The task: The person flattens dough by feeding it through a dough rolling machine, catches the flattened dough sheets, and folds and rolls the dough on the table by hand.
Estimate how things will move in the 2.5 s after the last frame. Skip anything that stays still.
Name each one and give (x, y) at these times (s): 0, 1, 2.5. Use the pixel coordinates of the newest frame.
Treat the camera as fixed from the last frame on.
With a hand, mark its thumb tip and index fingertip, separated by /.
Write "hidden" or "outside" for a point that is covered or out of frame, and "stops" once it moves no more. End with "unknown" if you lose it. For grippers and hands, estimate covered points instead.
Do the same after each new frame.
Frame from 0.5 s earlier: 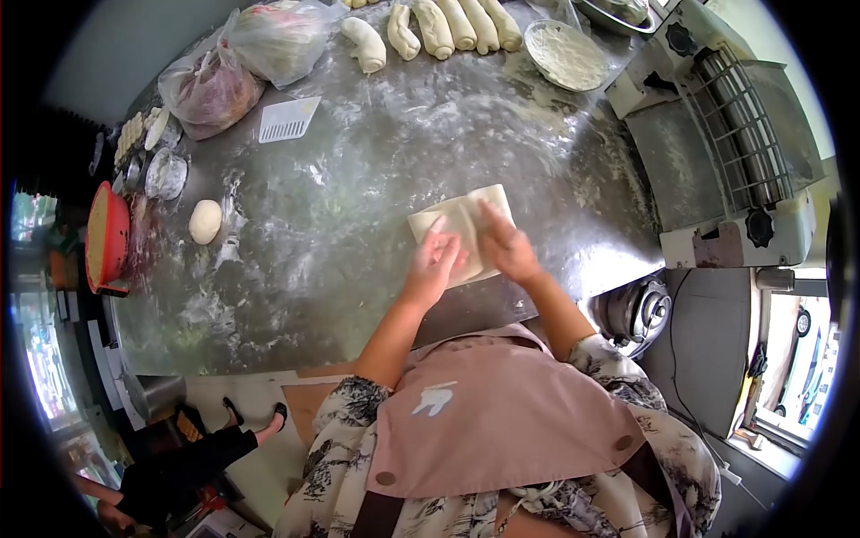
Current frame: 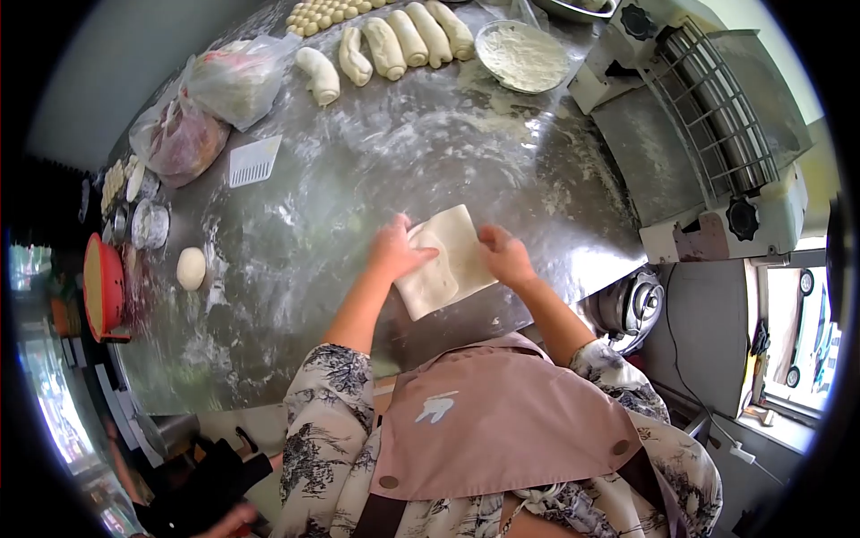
folded dough sheet: (445, 262) (454, 253) (541, 63)
left hand: (434, 250)/(406, 224) (455, 252)/(447, 235) (457, 266)/(444, 239)
right hand: (476, 248)/(483, 233) (431, 203)/(429, 211) (525, 30)/(534, 21)

